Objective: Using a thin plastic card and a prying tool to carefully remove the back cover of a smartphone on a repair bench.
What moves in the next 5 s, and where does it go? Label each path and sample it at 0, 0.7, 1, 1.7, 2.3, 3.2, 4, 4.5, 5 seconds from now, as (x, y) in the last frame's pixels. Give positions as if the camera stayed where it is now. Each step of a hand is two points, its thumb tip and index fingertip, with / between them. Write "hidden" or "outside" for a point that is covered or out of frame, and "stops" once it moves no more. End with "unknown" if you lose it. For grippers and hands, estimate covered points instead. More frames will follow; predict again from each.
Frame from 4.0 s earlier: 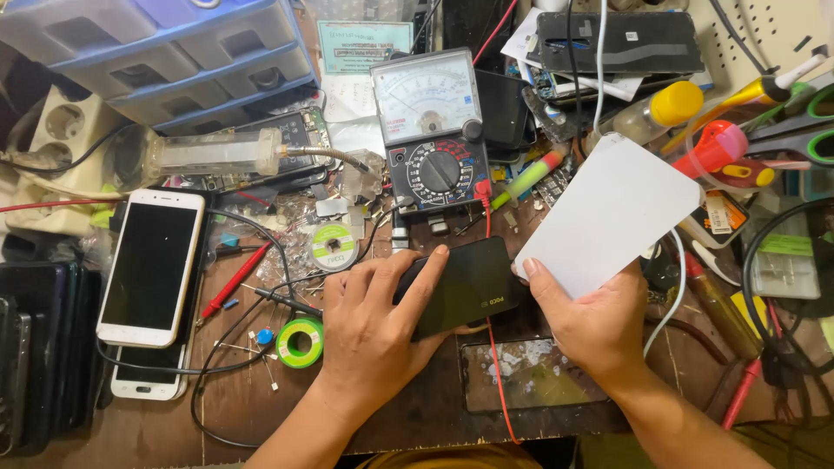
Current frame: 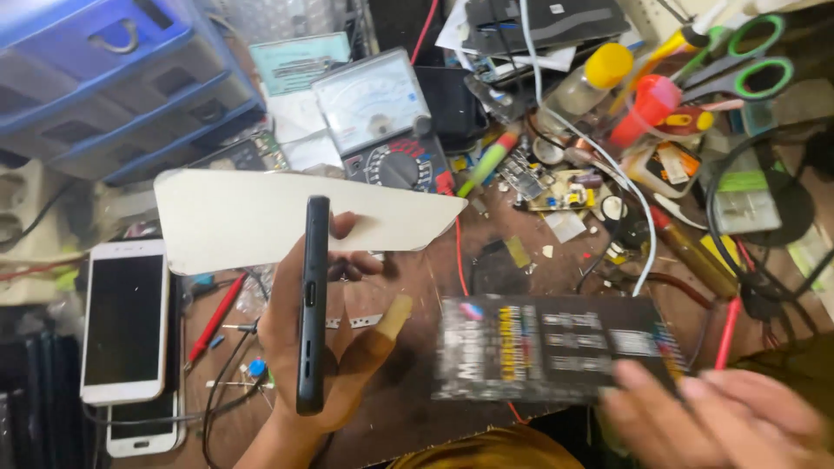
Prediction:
black POCO smartphone: (314, 305) (383, 317) (383, 318) (432, 339) (419, 336) (427, 327) (425, 323) stops
thin white plastic card: (293, 219) (379, 267) (388, 279) (411, 269) (619, 215) (483, 247) (521, 181) (477, 201) (483, 208)
black printed battery package: (554, 348) (446, 280) (446, 280) (446, 280) (446, 280) (446, 280) (446, 280) hidden hidden
red multimeter test lead: (461, 267) (461, 267) (533, 302) (480, 336) stops
left hand: (397, 303)/(338, 226) (408, 369)/(392, 281) (398, 365)/(406, 289) (444, 391)/(439, 305) (458, 390)/(409, 297) (477, 361)/(448, 290) (447, 358)/(429, 323) stops
right hand: (656, 414)/(616, 397) (469, 404)/(501, 380) (567, 331)/(580, 315) (502, 310)/(501, 284) (609, 278)/(631, 258) (506, 286)/(543, 288) (483, 275)/(475, 274) (450, 280)/(456, 273) (456, 280)/(465, 266)

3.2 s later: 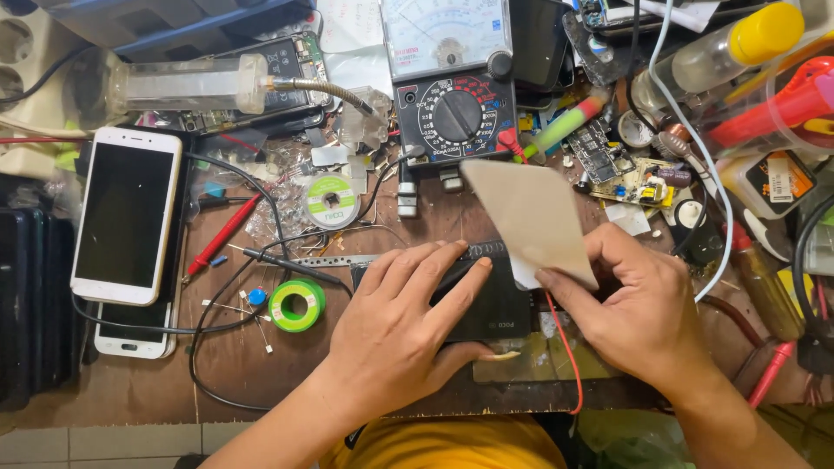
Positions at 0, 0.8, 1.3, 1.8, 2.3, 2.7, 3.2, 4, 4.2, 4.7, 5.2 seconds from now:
thin white plastic card: (530, 224) (601, 157) (540, 169) (543, 180) (543, 172) (545, 174) (543, 170) (538, 188) (533, 191) (515, 206) (504, 218)
left hand: (496, 348)/(483, 265) (466, 339)/(455, 296) (465, 338)/(451, 296) (462, 338)/(449, 295) (460, 336)/(446, 295) (461, 337)/(448, 294) (464, 332)/(448, 295) (465, 347)/(429, 275) (465, 348)/(428, 274) (466, 351)/(429, 268) (463, 348)/(423, 265)
right hand: (546, 274)/(590, 285) (523, 256)/(514, 253) (485, 252)/(493, 247) (490, 253)/(505, 241) (488, 253)/(500, 239) (484, 254)/(494, 246) (495, 258)/(506, 260) (493, 257)/(525, 266) (489, 255)/(492, 244) (481, 253)/(559, 275) (470, 250)/(526, 273)

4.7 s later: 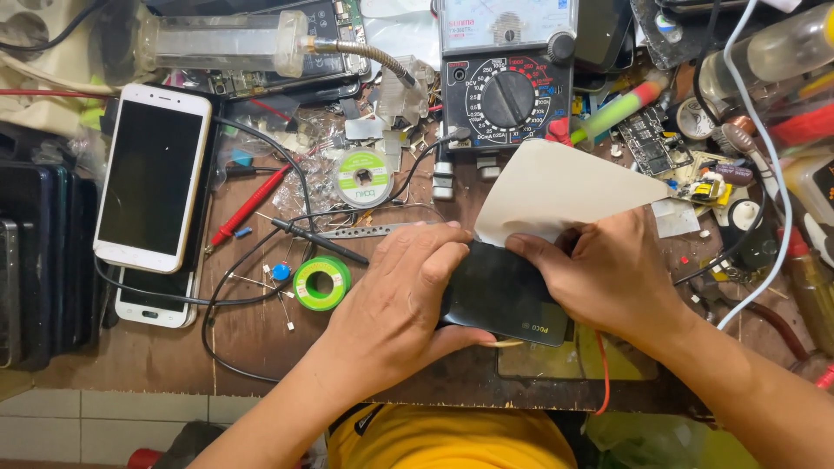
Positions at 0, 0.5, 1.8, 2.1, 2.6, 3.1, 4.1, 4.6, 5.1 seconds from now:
thin white plastic card: (558, 193) (544, 205) (548, 183) (537, 185) (563, 195) (582, 200) (626, 203) (612, 214) (565, 206)
left hand: (499, 341)/(468, 252) (495, 337)/(463, 248) (526, 367)/(478, 242) (536, 349)/(470, 238) stops
right hand: (515, 240)/(601, 268) (504, 237)/(563, 264) (503, 236)/(510, 217) (501, 242)/(524, 236) (511, 245)/(539, 252) (533, 251)/(547, 255) (570, 258)/(588, 257) (559, 255)/(615, 276) (522, 248)/(566, 260)

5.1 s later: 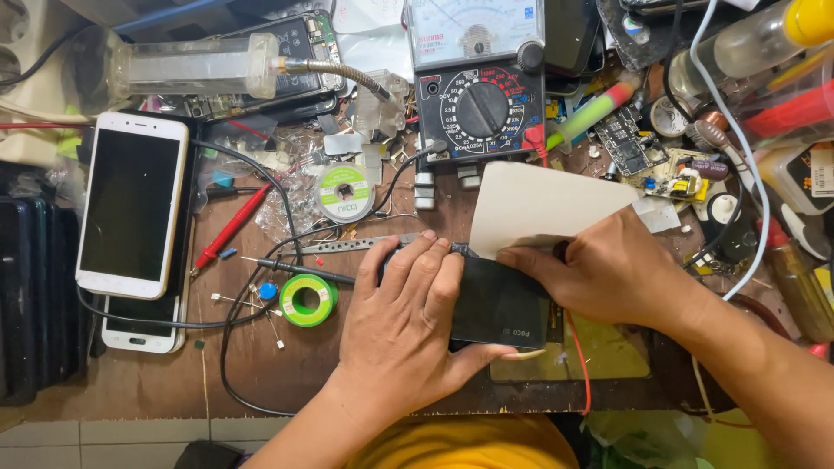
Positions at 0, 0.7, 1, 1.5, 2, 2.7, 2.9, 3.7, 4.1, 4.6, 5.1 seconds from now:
thin white plastic card: (547, 208) (598, 199) (622, 196) (613, 166) (613, 178) (557, 194) (560, 184) (659, 184) (651, 181) (612, 186) (609, 176)
left hand: (521, 354)/(460, 260) (520, 355)/(456, 263) (520, 356)/(454, 261) (519, 359)/(461, 253) (518, 356)/(474, 253) stops
right hand: (508, 252)/(552, 263) (539, 262)/(547, 250) (547, 268)/(565, 274) (557, 262)/(563, 268) (543, 263)/(542, 254) (512, 259)/(510, 234) (520, 260)/(517, 228) (563, 269)/(565, 269) (570, 260)/(564, 238) (547, 256)/(553, 220) (547, 257)/(538, 229)

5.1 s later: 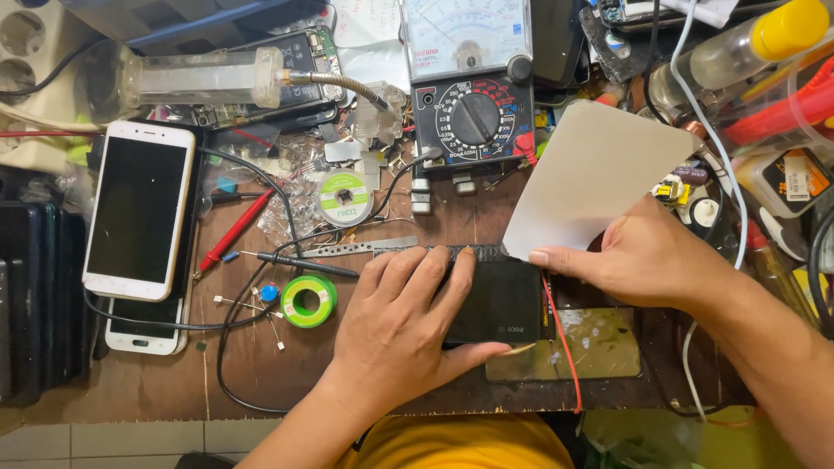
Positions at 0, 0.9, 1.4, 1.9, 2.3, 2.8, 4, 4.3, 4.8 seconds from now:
black POCO smartphone: (460, 301) (455, 296) (456, 294) (442, 284) stops
thin white plastic card: (593, 180) (557, 185) (560, 157) (562, 130) stops
yellow bottle cap: (790, 29) (790, 29) (790, 29) (790, 29) (782, 26) (801, 19) (801, 39) (805, 21) outside
small clear bottle: (725, 57) (725, 57) (725, 57) (725, 57) (725, 57) (747, 51) (742, 70) (743, 58) (753, 44)
left hand: (514, 348)/(467, 256) (512, 341)/(464, 253) (511, 338)/(460, 248) (525, 393)/(480, 271) (704, 233)/(700, 137) (728, 118)/(735, 25) (710, 88)/(741, 47) (710, 88)/(747, 23) (741, 89)/(744, 22)
right hand: (538, 259)/(529, 232) (519, 244)/(515, 214) (528, 253)/(548, 251) unknown

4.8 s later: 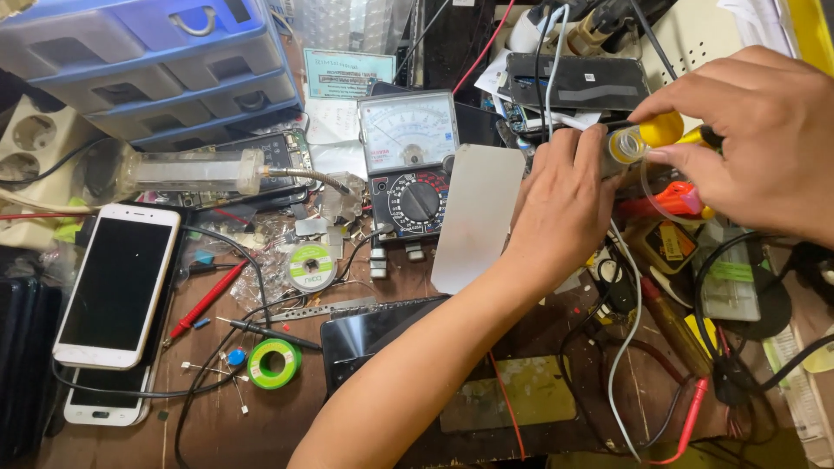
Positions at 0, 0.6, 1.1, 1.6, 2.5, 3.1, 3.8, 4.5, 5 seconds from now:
yellow bottle cap: (661, 126) (613, 306) (580, 300) (551, 295) stops
perforated metal prying tool: (318, 310) (318, 310) (318, 310) (318, 310) (318, 310) (318, 310) (318, 310) (358, 299) hidden
left hand: (612, 181)/(602, 138) (621, 206)/(610, 143) (624, 278)/(652, 226) (440, 387)/(423, 324) (444, 378)/(421, 309) (449, 398)/(427, 323) (295, 327)/(305, 295) (300, 335)/(342, 287) (269, 322)/(310, 298)
right hand: (649, 153)/(645, 116) (629, 325)/(612, 297) (583, 304)/(583, 301) (697, 265)/(696, 260) (682, 267)/(689, 265) (580, 277)/(589, 274) (590, 285)/(596, 278) stops

